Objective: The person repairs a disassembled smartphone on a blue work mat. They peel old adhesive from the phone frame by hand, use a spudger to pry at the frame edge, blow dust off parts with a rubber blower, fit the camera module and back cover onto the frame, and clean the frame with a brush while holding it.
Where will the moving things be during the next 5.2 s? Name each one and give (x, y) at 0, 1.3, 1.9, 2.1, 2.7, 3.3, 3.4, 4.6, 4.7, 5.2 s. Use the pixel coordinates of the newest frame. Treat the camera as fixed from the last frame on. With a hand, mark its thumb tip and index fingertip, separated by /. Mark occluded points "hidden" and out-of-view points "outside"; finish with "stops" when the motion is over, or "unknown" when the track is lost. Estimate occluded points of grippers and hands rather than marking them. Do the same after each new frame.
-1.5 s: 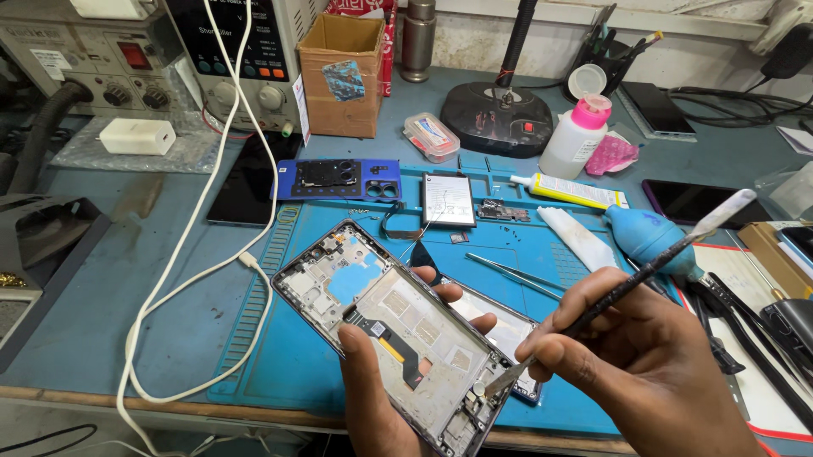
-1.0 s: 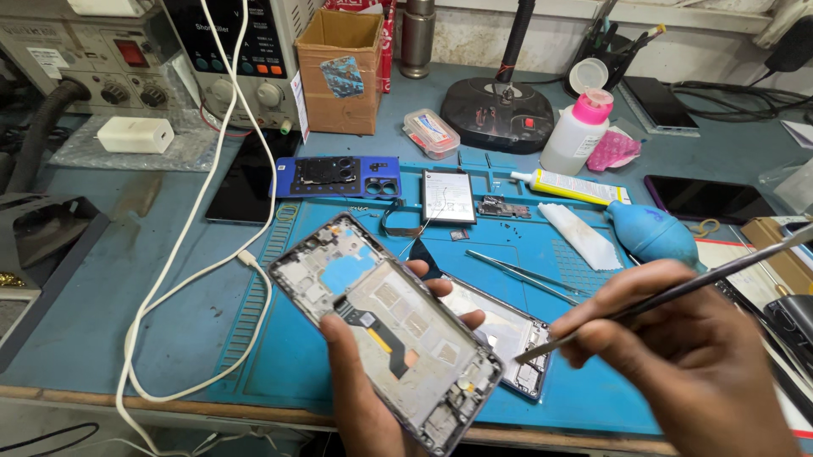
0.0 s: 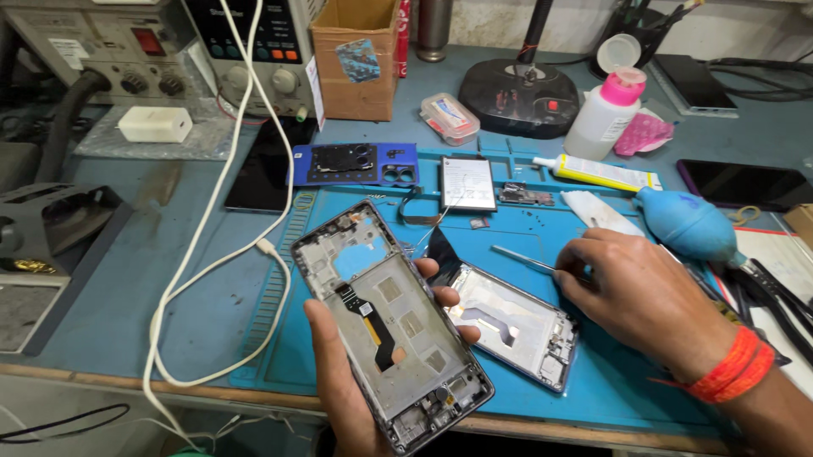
smartphone frame with light blue patch: (387, 324) (362, 344) (341, 357) (338, 359) (341, 357) (341, 364) (342, 363) (398, 344) (403, 344) (409, 344)
silver metal tweezers: (544, 265) (586, 369) (559, 397) (547, 434) (550, 393) (496, 431) (496, 431) (604, 430) stops
left hand: (301, 306)/(396, 254) (305, 336)/(394, 286) (421, 390)/(364, 307) (414, 374)/(356, 311) (423, 376)/(365, 308) (413, 368)/(368, 313) (415, 372)/(367, 313) (438, 401)/(426, 296) (438, 402)/(429, 292) (446, 401)/(455, 311)
right hand: (552, 279)/(560, 265) (550, 368)/(542, 356) (516, 400)/(510, 381) (504, 415)/(504, 395) (498, 400)/(492, 380) (496, 447)/(506, 419) (498, 444)/(506, 420) (597, 430)/(589, 407) (597, 431)/(592, 413) (588, 431)/(582, 409)

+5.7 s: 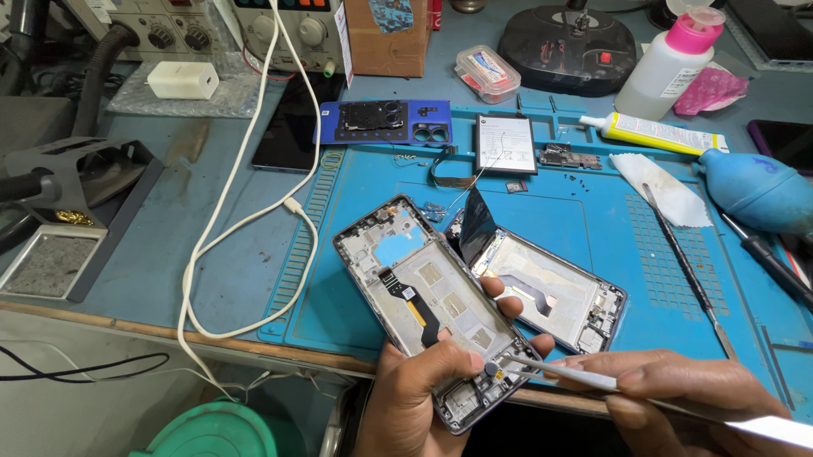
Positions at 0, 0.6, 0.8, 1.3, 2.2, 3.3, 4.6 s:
smartphone frame with light blue patch: (433, 311) (405, 304) (413, 307) (418, 313) (432, 312) (412, 306) (429, 301)
silver metal tweezers: (645, 396) (623, 374) (608, 382) (576, 400) (575, 395) (590, 413) (760, 360)
tiny black phone component: (492, 369) hidden hidden hidden hidden hidden (660, 342)
left hand: (471, 364)/(479, 272) (457, 314)/(460, 277) (461, 337)/(463, 278) (479, 358)/(466, 287) (491, 357)/(484, 290) (464, 348)/(461, 280) (354, 326)/(294, 293)
right hand: (624, 387)/(639, 369) (606, 377)/(581, 397) (552, 372)/(534, 365) (503, 395)/(507, 376) (518, 396)/(525, 381) (524, 394)/(532, 384) (685, 349)/(679, 341)

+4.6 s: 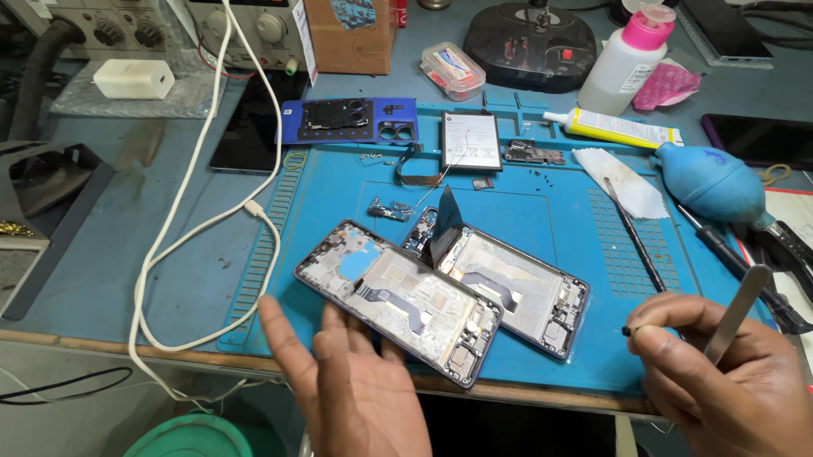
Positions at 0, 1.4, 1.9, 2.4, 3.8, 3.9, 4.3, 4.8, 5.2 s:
smartphone frame with light blue patch: (400, 301) (316, 295) stops
silver metal tweezers: (719, 343) (670, 334) (661, 330) (655, 327) (663, 194) (653, 198) (635, 209) (637, 205) (692, 183)
tiny black phone component: (628, 330) (601, 342) (601, 336) (603, 341) hidden hidden hidden hidden hidden
left hand: (323, 330)/(264, 298) (586, 359)/(572, 334) (595, 348)/(579, 332) (588, 344)/(573, 319) (547, 338)/(544, 308) stops
right hand: (651, 336)/(645, 329) (629, 337)/(611, 337) (626, 333)/(606, 335) (626, 333)/(612, 336) (662, 207)/(661, 194) (649, 216)/(654, 198) (639, 229)/(643, 199) (647, 227)/(636, 189) (663, 196)/(667, 188)

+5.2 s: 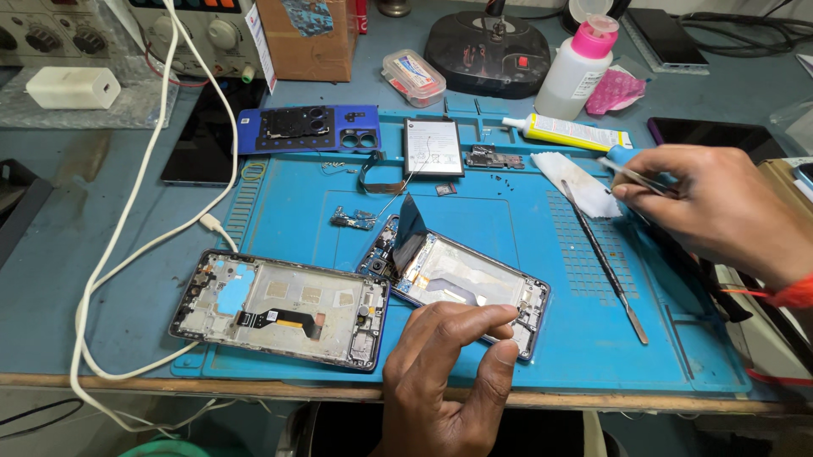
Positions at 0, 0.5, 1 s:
silver metal tweezers: (644, 182) (661, 235) (651, 255)
tiny black phone component: hidden (618, 241) (616, 264)
right hand: (619, 195)/(622, 187) (637, 232)/(621, 251) (632, 247)/(614, 268)

